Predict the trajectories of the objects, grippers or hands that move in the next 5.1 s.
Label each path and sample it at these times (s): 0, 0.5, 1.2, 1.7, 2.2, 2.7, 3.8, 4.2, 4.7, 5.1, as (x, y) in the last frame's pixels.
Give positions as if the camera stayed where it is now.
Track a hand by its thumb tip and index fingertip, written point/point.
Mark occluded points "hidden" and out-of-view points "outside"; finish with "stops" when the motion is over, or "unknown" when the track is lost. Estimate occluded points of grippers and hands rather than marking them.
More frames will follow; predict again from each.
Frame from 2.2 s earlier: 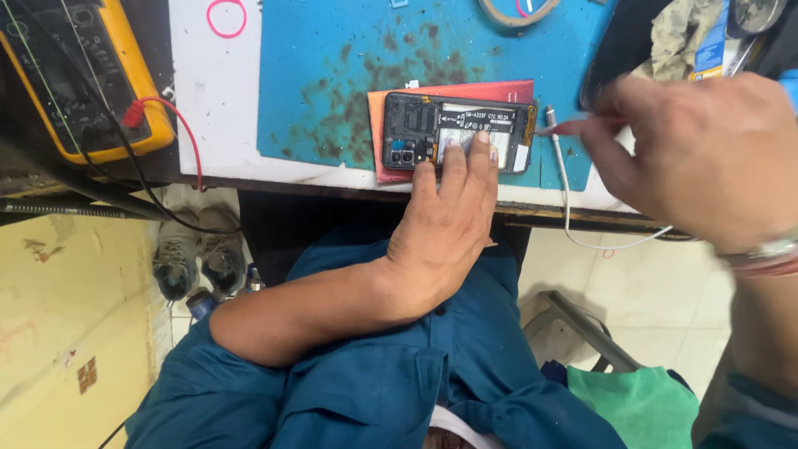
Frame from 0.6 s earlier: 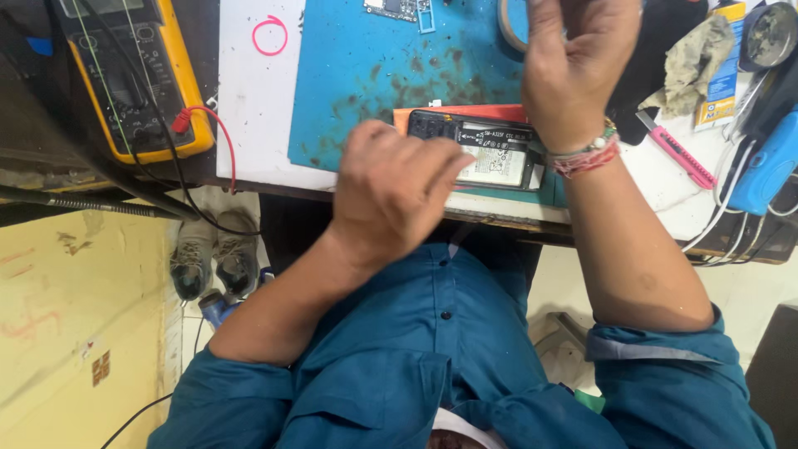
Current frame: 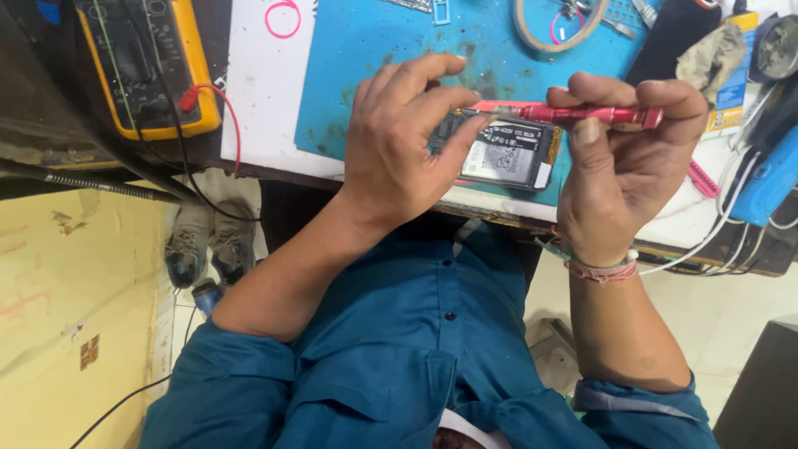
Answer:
red precision screwdriver: (567, 114) (577, 149) (601, 187) (577, 183) (573, 185) (582, 177) hidden hidden (655, 11) (681, 20)
roll of tape: (561, 12) (561, 12) (561, 12) (561, 12) (561, 12) (561, 12) (561, 12) (561, 12) outside (537, 26)
left hand: (480, 124)/(470, 99) (488, 155)/(490, 136) (499, 183)/(504, 126) (500, 187)/(504, 129) (501, 187)/(507, 128) (499, 187)/(507, 127) (471, 160)/(452, 102) (430, 132)/(417, 90) (429, 134)/(419, 96) (431, 135)/(422, 101)
right hand: (584, 117)/(641, 95) (575, 153)/(627, 137) (599, 191)/(641, 169) (585, 187)/(607, 181) (588, 196)/(636, 214) (567, 203)/(590, 173) outside outside (651, 1)/outside outside

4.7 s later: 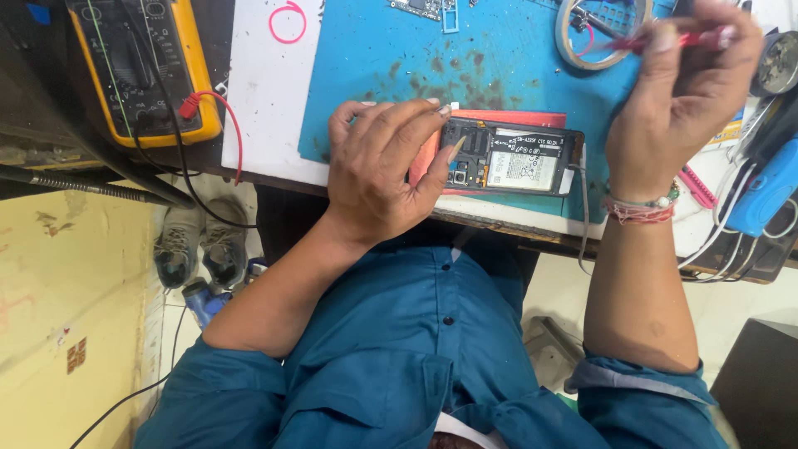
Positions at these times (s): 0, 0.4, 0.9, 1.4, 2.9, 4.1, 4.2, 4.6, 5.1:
red precision screwdriver: (673, 40) (698, 50) (712, 28) (603, 14) (590, 38) (591, 23) (586, 25) (630, 8) (629, 42)
roll of tape: (603, 25) (562, 51) (655, 2) hidden (693, 13) stops
left hand: (447, 149)/(441, 113) (449, 150)/(443, 117) (451, 151)/(448, 123) (452, 156)/(447, 132) (500, 81)/(505, 65) (407, 42)/(428, 17) (418, 50)/(421, 37) (429, 54)/(388, 58) (399, 46)/(382, 53)
right hand: (670, 29)/(697, 17) (708, 31)/(726, 11) (681, 24)/outside (584, 41)/(583, 33) (518, 65)/(544, 38) (543, 25)/(542, 15) (542, 27)/(554, 16) (610, 24)/(601, 14) (636, 37)/(694, 10)

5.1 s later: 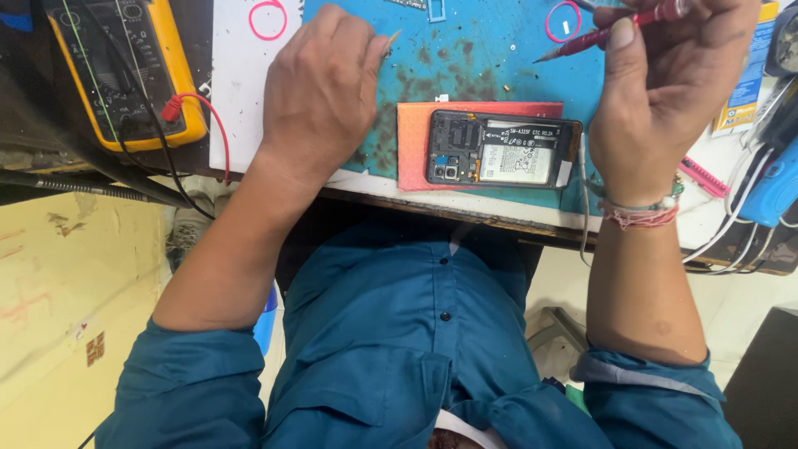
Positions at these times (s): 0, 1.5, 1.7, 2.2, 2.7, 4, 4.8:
red precision screwdriver: (611, 32) (559, 93) (546, 92) (480, 107) hidden hidden (606, 46)
left hand: (378, 45)/(362, 52) (465, 102)/(468, 91) (474, 160)/(465, 51) (457, 199)/(407, 68) (461, 197)/(410, 67) (455, 199)/(412, 77) (456, 195)/(422, 83)
right hand: (618, 27)/outside (566, 101)/(626, 77) (558, 103)/(604, 59) (487, 108)/(492, 76) (442, 108)/(484, 100) (454, 91)/(491, 79) (615, 44)/(629, 36)

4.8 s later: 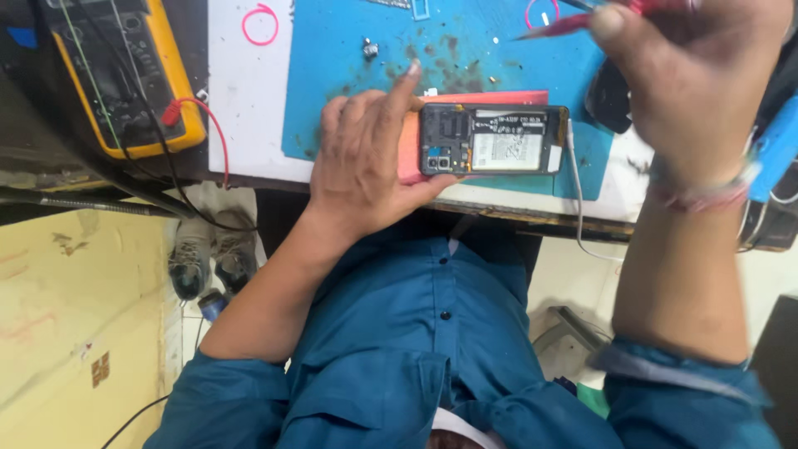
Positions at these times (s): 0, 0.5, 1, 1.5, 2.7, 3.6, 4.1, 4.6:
red precision screwdriver: (586, 20) (597, 69) (555, 114) (522, 130) (479, 134) (482, 133) (481, 135) (481, 127)
left hand: (451, 183)/(407, 72) (463, 163)/(447, 113) (467, 140)/(464, 125) (470, 159)/(453, 124) (468, 178)/(446, 130) stops
right hand: (595, 17)/(608, 8) (602, 69)/(650, 45) (559, 112)/(611, 82) (521, 139)/(561, 97) (487, 154)/(499, 136) (485, 130)/(545, 137) (495, 149)/(529, 147) (476, 134)/(534, 132)

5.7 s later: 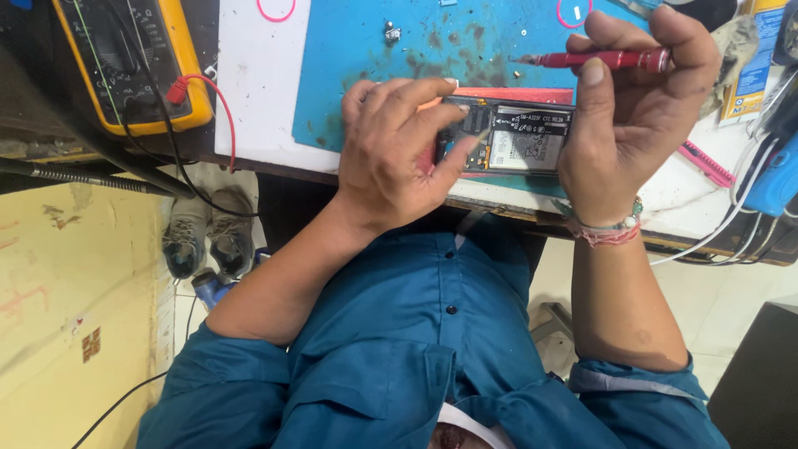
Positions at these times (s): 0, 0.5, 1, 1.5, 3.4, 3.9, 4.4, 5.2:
red precision screwdriver: (596, 60) (583, 88) (574, 90) (534, 60) (556, 27) (575, 15) (562, 7) (542, 10)
small metal piece holding screws: (391, 34) (391, 34) (391, 34) (392, 40) hidden (523, 16) hidden hidden
left hand: (470, 145)/(455, 115) (448, 119)/(437, 109) (434, 106)/(431, 83) (381, 45)/(389, 25) unknown
right hand: (586, 61)/(654, 25) (585, 84)/(647, 56) (579, 84)/(648, 39) (519, 72)/(529, 49) (529, 32)/(533, 23) (536, 19)/(536, 28) (527, 8)/(525, 16) (525, 14)/(544, 22)

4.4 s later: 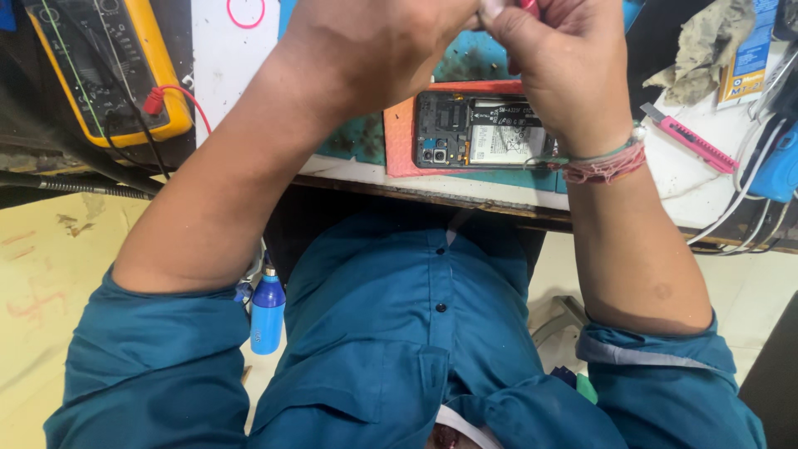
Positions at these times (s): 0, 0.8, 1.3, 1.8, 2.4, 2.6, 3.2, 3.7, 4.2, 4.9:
red precision screwdriver: (529, 5) (512, 8) (511, 6) (474, 10) (524, 31) (525, 41) (502, 83) (488, 101) (512, 169) (493, 173)
left hand: (442, 13)/(461, 15) (342, 39)/(327, 51) (338, 41)/(312, 63) (374, 46)/(360, 52) (426, 84)/(423, 69) (421, 87)/(420, 76) (419, 102)/(412, 101) (428, 113)/(426, 108) (450, 176)/(432, 78) (451, 177)/(431, 82)
right hand: (494, 8)/(492, 16) (495, 14)/(516, 21) outside outside (538, 18)/outside (531, 39)/(589, 0) (502, 88)/(563, 44) (499, 107)/(539, 59) (522, 173)/(552, 141) (501, 178)/(519, 154)

